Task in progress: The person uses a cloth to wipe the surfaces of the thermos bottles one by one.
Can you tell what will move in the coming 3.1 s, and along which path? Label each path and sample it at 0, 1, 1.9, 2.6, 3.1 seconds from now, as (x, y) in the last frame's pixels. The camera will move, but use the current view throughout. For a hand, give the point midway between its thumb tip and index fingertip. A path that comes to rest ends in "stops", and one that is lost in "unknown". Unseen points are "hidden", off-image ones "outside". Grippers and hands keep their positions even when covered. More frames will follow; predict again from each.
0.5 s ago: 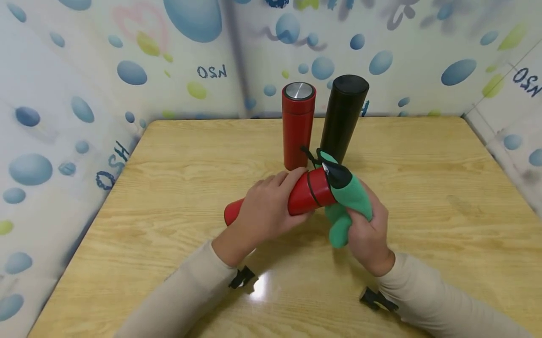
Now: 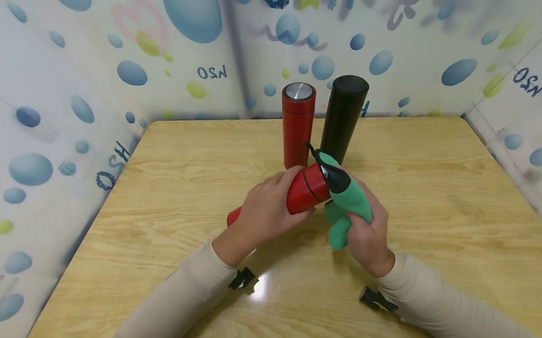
red thermos bottle: (284, 198) (267, 189) (265, 189) (269, 195) (273, 194)
green cloth with black trim: (346, 200) (318, 216) (312, 228) stops
left hand: (302, 190) (271, 178) (269, 182) (274, 189) (277, 191)
right hand: (339, 185) (313, 197) (306, 205) stops

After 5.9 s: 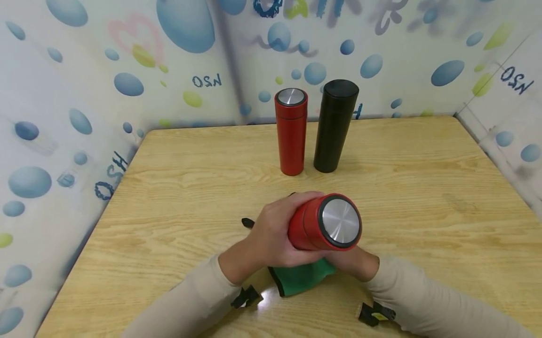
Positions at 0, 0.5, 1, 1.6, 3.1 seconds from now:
red thermos bottle: (312, 227) (311, 228) (296, 206) (262, 188) (252, 136)
left hand: (320, 224) (321, 225) (301, 201) (264, 174) (250, 116)

